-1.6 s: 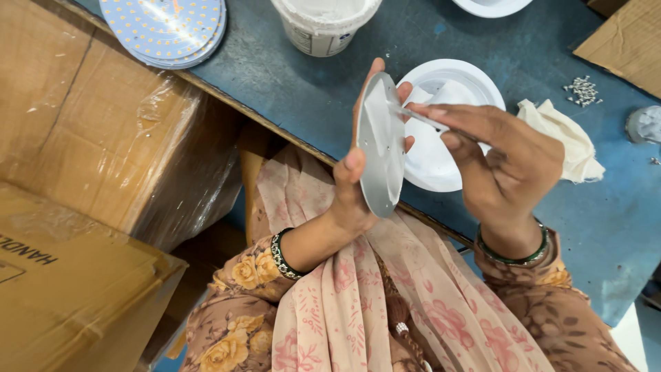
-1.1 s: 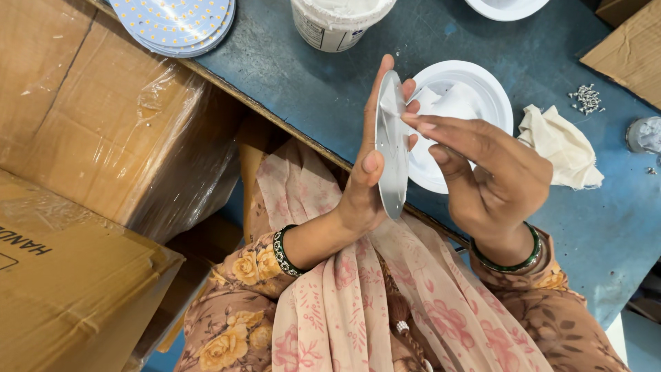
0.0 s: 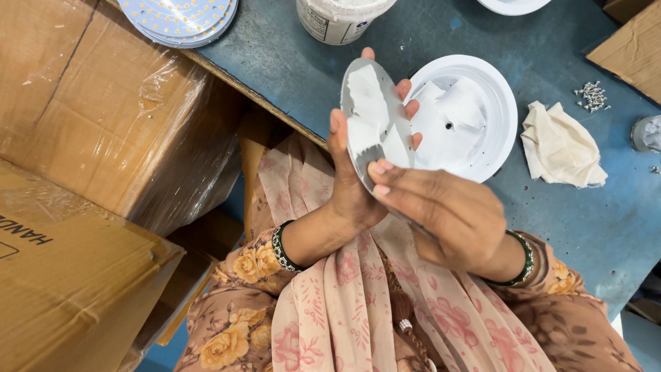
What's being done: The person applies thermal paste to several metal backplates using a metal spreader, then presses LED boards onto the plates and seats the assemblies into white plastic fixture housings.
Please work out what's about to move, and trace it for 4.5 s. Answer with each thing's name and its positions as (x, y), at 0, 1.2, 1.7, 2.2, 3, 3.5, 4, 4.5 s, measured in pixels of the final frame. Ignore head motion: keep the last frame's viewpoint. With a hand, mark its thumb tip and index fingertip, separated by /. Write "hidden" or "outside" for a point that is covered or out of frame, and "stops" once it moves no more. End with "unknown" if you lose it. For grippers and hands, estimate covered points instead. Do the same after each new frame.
round LED board with metal back: (376, 129) (338, 109) (340, 105) (314, 112) (363, 101) (413, 105) (405, 108) (403, 113)
flat metal spreader: (380, 170) hidden hidden outside outside (475, 88) (418, 102) (413, 113)
left hand: (330, 113)/(365, 66) (276, 89)/(334, 49) (279, 82)/(354, 52) (248, 89)/(326, 52) (298, 68)/(375, 35) (357, 66)/(426, 52) (360, 94)/(412, 43) (367, 111)/(409, 48)
right hand: (402, 197)/(387, 181) outside outside outside outside (490, 91)/(485, 72) (432, 132)/(427, 107) (440, 133)/(436, 114)

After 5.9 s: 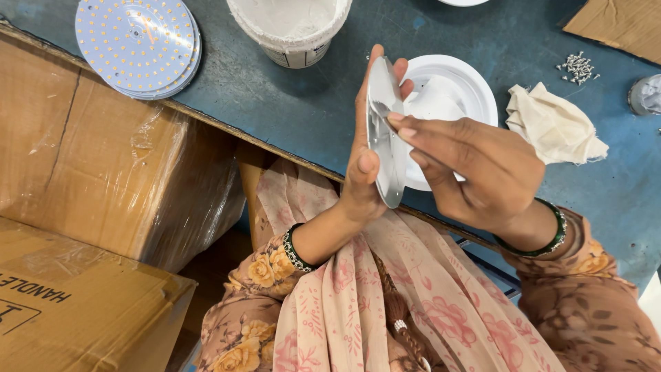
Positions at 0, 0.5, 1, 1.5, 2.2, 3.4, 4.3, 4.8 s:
round LED board with metal back: (385, 132) (379, 128) (372, 129) (375, 136) (356, 121) (367, 144) (342, 127) (358, 142)
flat metal spreader: (393, 119) (389, 145) (377, 173) (394, 179) (423, 162) (407, 126) (408, 192) (400, 162)
left hand: (365, 161)/(375, 60) (349, 132)/(366, 66) (318, 108)/(371, 70) (315, 107)/(389, 82) (295, 119)/(353, 57) (308, 143)/(378, 99) (279, 129)/(352, 97) (290, 132)/(364, 95)
right hand: (409, 142)/(412, 124) (403, 167)/(403, 149) (410, 187)/(387, 175) (421, 197)/(405, 183) (449, 163)/(433, 161) (427, 134)/(416, 131) (430, 190)/(420, 192) (423, 175)/(412, 174)

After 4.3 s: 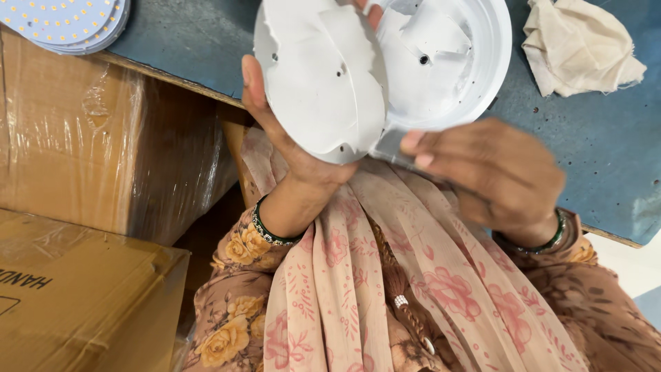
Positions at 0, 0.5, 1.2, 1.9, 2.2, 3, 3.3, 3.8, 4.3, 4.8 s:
round LED board with metal back: (321, 70) (340, 88) (331, 79) (352, 109) (372, 120) (334, 97) (345, 102) (318, 94) (333, 124) (337, 125)
flat metal spreader: (401, 148) (391, 111) (387, 149) (478, 86) (448, 83) (472, 99) (411, 73) (404, 111) (428, 79) (426, 71)
left hand: (242, 78)/(330, 29) (253, 81)/(345, 24) (251, 89)/(328, 8) (275, 130)/outside (341, 200)/(357, 40) (270, 164)/outside (280, 183)/(351, 21) (251, 172)/(325, 19) (274, 195)/(324, 0) (288, 185)/(327, 9)
right hand: (428, 144)/(415, 147) (420, 125)/(406, 125) (424, 156)/(404, 149) (478, 81)/(478, 66) (440, 78)/(442, 59) (481, 97)/(483, 81) (430, 88)/(431, 75) (424, 134)/(421, 124) (422, 79)/(423, 54) (423, 64)/(421, 41)

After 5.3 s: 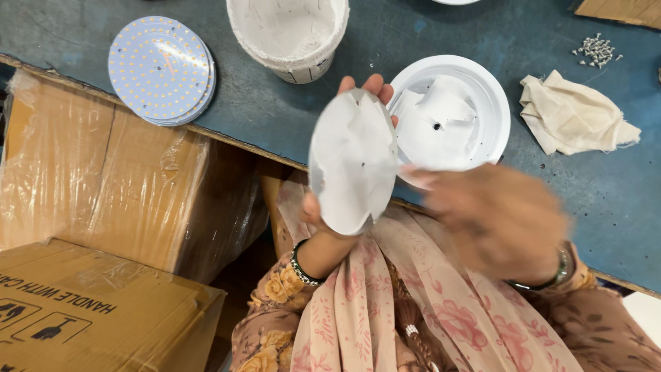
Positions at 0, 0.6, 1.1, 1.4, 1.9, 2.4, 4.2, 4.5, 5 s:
round LED board with metal back: (353, 162) (455, 127) (425, 131) (429, 130) (280, 68) outside hidden outside hidden
flat metal spreader: (409, 172) (614, 97) (597, 113) (572, 87) (570, 68) (559, 66) (517, 87) (543, 85) (551, 76)
white round fixture housing: (444, 122) (444, 122) (444, 122) (434, 126) (285, 67) outside hidden outside hidden
white round fixture housing: outside outside outside outside outside outside outside outside (438, 29)
left hand: (305, 203)/(341, 85) (469, 181)/(466, 80) (388, 152)/(353, 95) (382, 134)/(369, 113) (202, 104)/(188, 87) outside outside (433, 86)/(438, 36) (424, 126)/(429, 79)
right hand: (442, 181)/(437, 171) (624, 99)/(630, 86) (616, 120)/(610, 111) (596, 95)/(594, 95) (594, 71)/(591, 74) (579, 71)/(581, 74) (537, 84)/(536, 80) (569, 83)/(568, 77) (580, 71)/(573, 78)

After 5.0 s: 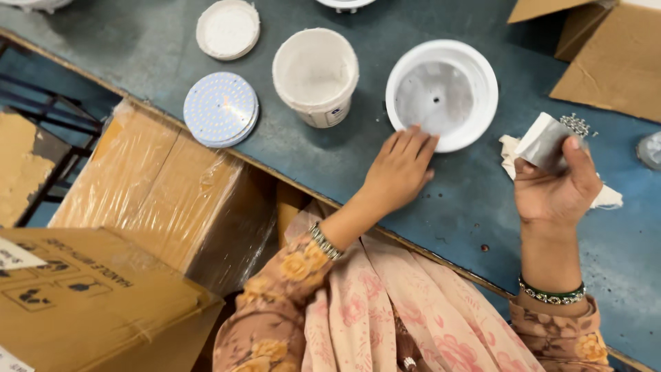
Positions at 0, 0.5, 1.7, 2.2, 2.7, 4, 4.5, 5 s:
flat metal spreader: (547, 145) (533, 84) (348, 67) (373, 70) (384, 79) (451, 129) (493, 69) (504, 48)
white round fixture housing: (441, 96) (427, 117) stops
white thermal paste tub: (315, 75) (315, 75) (334, 100) (336, 100) (332, 104) (323, 95) stops
left hand: (431, 178)/(436, 137) (342, 144)/(267, 88) (351, 150)/(333, 75) (356, 154)/(334, 75) (360, 158)/(326, 84) (414, 178)/(410, 162) (337, 167)/(289, 93) (362, 170)/(308, 82)
right hand: (573, 141)/(568, 147) (560, 81)/(548, 81) (354, 64)/(354, 55) (382, 67)/(376, 57) (391, 78)/(392, 64) (456, 135)/(448, 125) (502, 79)/(515, 65) (514, 52)/(519, 54)

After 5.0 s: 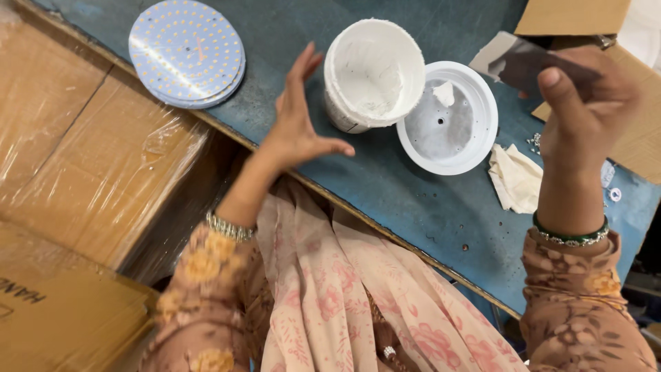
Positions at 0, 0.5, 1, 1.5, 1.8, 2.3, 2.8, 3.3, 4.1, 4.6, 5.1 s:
flat metal spreader: (532, 65) (494, 30) (467, 57) (437, 75) (421, 92) (425, 117) (420, 84) (485, 90) (428, 129) (407, 141) (445, 161)
white round fixture housing: (446, 119) (446, 119) (446, 119) (446, 119) (446, 119) (446, 119) (446, 119) (446, 119) (434, 135) stops
white thermal paste tub: (372, 75) (366, 91) (373, 104) (366, 107) (364, 114) (369, 121) (361, 97) (325, 65) stops
left hand: (359, 161)/(312, 47) (387, 155)/(319, 77) (373, 162)/(341, 75) (384, 149)/(328, 87) (380, 148)/(340, 95) (381, 146)/(351, 105) (374, 148)/(315, 78) (341, 124)/(259, 86) (397, 104)/(384, 108) stops
right hand: (544, 72)/(542, 74) (510, 30)/(511, 24) (485, 60)/(489, 48) (451, 81)/(454, 71) (426, 95)/(439, 90) (423, 116)/(434, 112) (434, 88)/(430, 94) (499, 97)/(496, 102) (439, 142)/(437, 130) (432, 161)/(415, 151) (470, 169)/(464, 164)

